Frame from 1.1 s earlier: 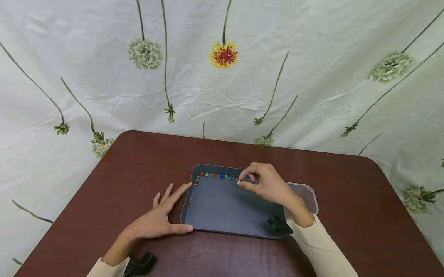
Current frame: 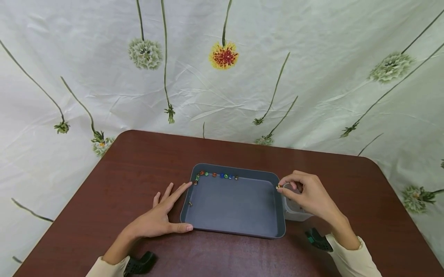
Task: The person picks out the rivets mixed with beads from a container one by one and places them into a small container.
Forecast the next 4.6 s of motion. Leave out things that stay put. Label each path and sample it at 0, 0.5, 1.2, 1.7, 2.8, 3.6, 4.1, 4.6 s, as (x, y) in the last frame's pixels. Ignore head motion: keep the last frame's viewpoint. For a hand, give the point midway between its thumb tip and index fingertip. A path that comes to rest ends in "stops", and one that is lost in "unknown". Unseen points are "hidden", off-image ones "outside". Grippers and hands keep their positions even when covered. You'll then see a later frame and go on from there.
small brass rivet: (277, 187) (290, 188) (295, 186) hidden hidden hidden hidden hidden
right hand: (270, 189) (282, 190) (287, 188) (285, 187) (250, 193) (215, 195) (202, 195) (191, 200)

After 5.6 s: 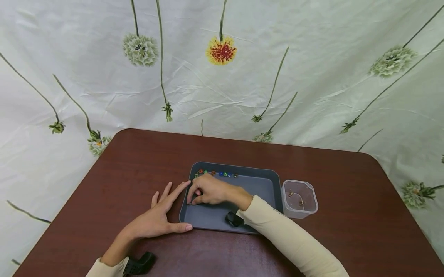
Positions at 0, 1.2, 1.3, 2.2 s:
small brass rivet: (190, 203) hidden hidden (249, 184)
right hand: (181, 203) (189, 198) (192, 197) (240, 185)

